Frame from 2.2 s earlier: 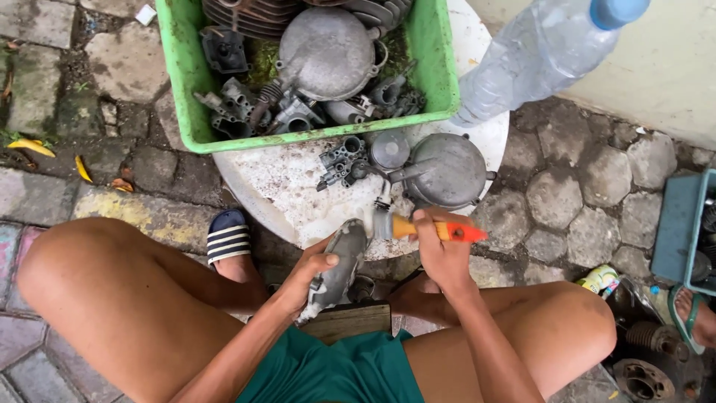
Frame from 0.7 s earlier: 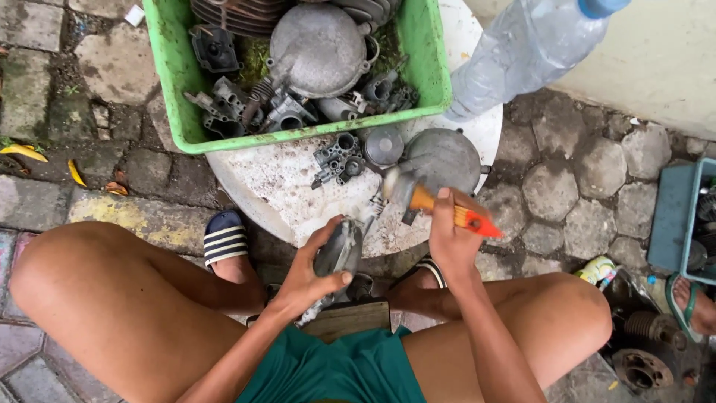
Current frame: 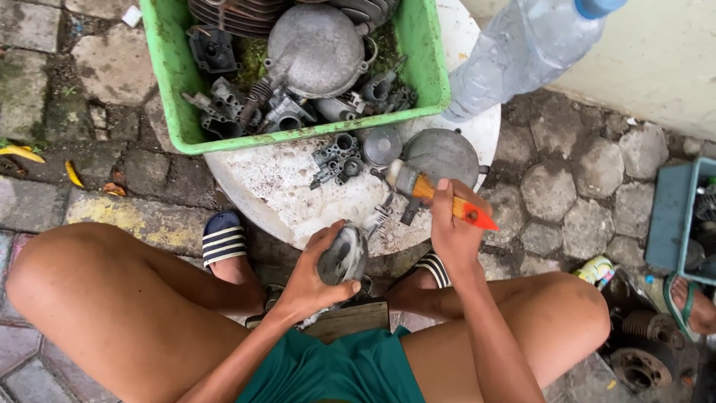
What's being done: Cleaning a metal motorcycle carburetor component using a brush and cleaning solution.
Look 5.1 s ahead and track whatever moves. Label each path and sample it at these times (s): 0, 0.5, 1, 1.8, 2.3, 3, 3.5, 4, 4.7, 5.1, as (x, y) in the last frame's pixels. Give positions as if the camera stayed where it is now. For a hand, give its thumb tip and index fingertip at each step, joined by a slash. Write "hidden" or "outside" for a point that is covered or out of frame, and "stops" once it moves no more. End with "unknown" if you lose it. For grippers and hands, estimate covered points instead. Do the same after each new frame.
orange-handled paintbrush: (440, 198) (435, 196) (423, 213) (444, 195) (420, 209) (405, 219) (406, 207) (406, 209) (462, 195) (448, 203)
round gray metal cover with spring stem: (342, 257) (343, 259) (335, 251) (331, 263) (329, 253) (332, 260) (331, 262) (331, 265) (329, 257) (338, 269)
left hand: (361, 283)/(344, 218) (365, 289)/(344, 219) (355, 275)/(334, 208) (321, 281)/(338, 223) (356, 296)/(325, 212) (348, 298)/(339, 226) (343, 299)/(347, 230) (342, 301)/(348, 233) (350, 299)/(319, 217) (340, 293)/(340, 228)
right hand: (447, 181)/(428, 210) (436, 178)/(420, 211) (415, 190)/(417, 224) (448, 180)/(434, 207) (423, 194)/(416, 224) (395, 195)/(400, 234) (401, 197)/(413, 230) (400, 198)/(407, 233) (476, 180)/(449, 209) (455, 187)/(439, 215)

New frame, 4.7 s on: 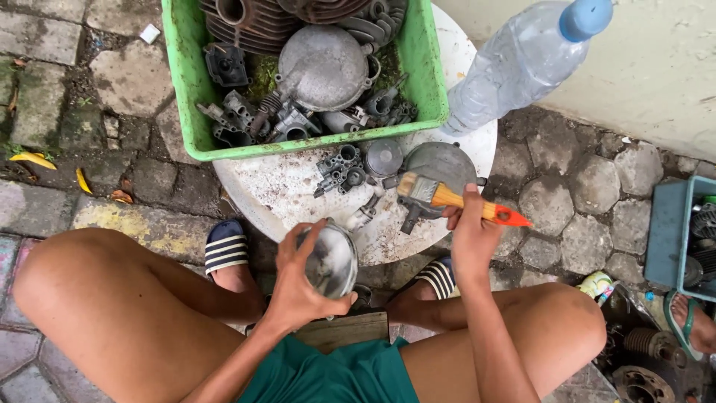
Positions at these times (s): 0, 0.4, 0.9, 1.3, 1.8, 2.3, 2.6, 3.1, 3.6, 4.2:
orange-handled paintbrush: (459, 201) (446, 208) (436, 205) (431, 204) (430, 204) (429, 205) (436, 205) (423, 208) (395, 218) (388, 220)
round gray metal cover with spring stem: (330, 261) (339, 273) (341, 274) (339, 274) (333, 268) (332, 264) (334, 266) (333, 263) (329, 259) (324, 259)
left hand: (350, 302)/(322, 222) (341, 295)/(342, 233) (349, 292)/(345, 234) (354, 297)/(346, 236) (350, 287)/(336, 226) (340, 279)/(330, 222) (338, 281)/(335, 223) (356, 289)/(338, 224) (358, 300)/(325, 223) (344, 293)/(324, 225)
right hand: (472, 187)/(447, 215) (452, 194)/(437, 220) (439, 190)/(440, 211) (427, 189)/(420, 213) (430, 188)/(416, 221) (432, 189)/(417, 220) (441, 189)/(423, 219) (429, 194)/(439, 206) (393, 207)/(402, 237) (382, 206)/(393, 238)

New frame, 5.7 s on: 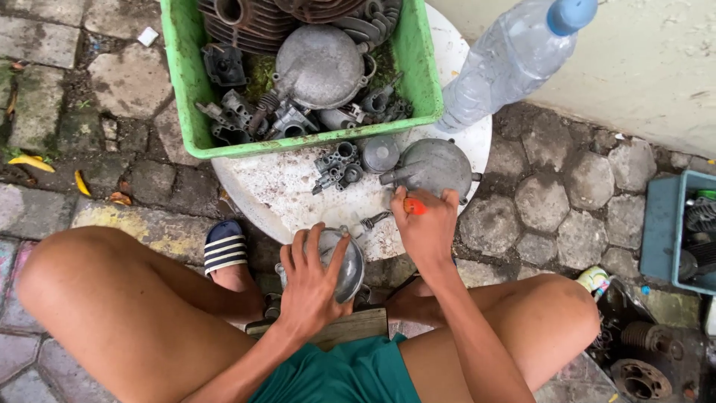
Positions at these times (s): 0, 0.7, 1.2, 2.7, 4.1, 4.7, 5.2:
orange-handled paintbrush: (407, 205) (426, 203) (441, 197) (437, 193) (395, 217) (394, 216) (398, 221)
round gray metal cover with spring stem: (330, 265) (329, 265) (325, 259) (329, 261) (333, 259) (321, 254) (332, 263)
left hand: (350, 300)/(343, 235) (352, 306)/(329, 229) (353, 301)/(324, 218) (349, 289)/(331, 221) (361, 296)/(331, 219) (340, 286)/(326, 222) (344, 294)/(344, 236)
right hand: (401, 189)/(407, 224) (426, 188)/(414, 215) (447, 182)/(430, 209) (445, 181)/(429, 199) (390, 201)/(395, 235) (391, 198)/(395, 233) (394, 199)/(396, 239)

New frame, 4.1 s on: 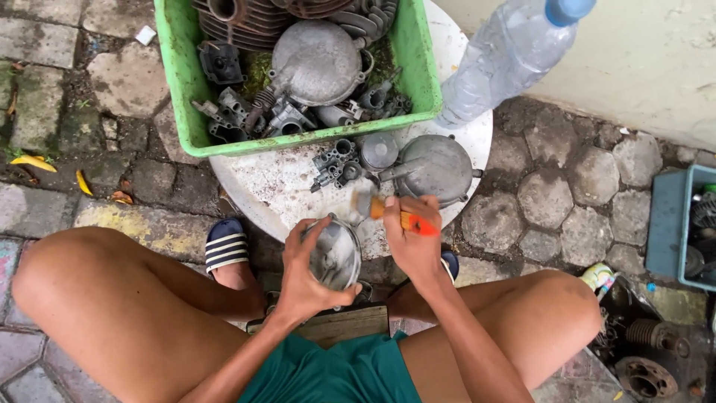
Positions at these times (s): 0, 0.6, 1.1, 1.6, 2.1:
left hand: (360, 293)/(329, 217) (339, 284)/(324, 219) (344, 292)/(343, 234) (354, 287)/(328, 218) (312, 269)/(319, 208)
right hand: (389, 198)/(393, 232) (389, 194)/(394, 230) (392, 196)/(395, 236) (411, 198)/(402, 230) (400, 193)/(386, 220)

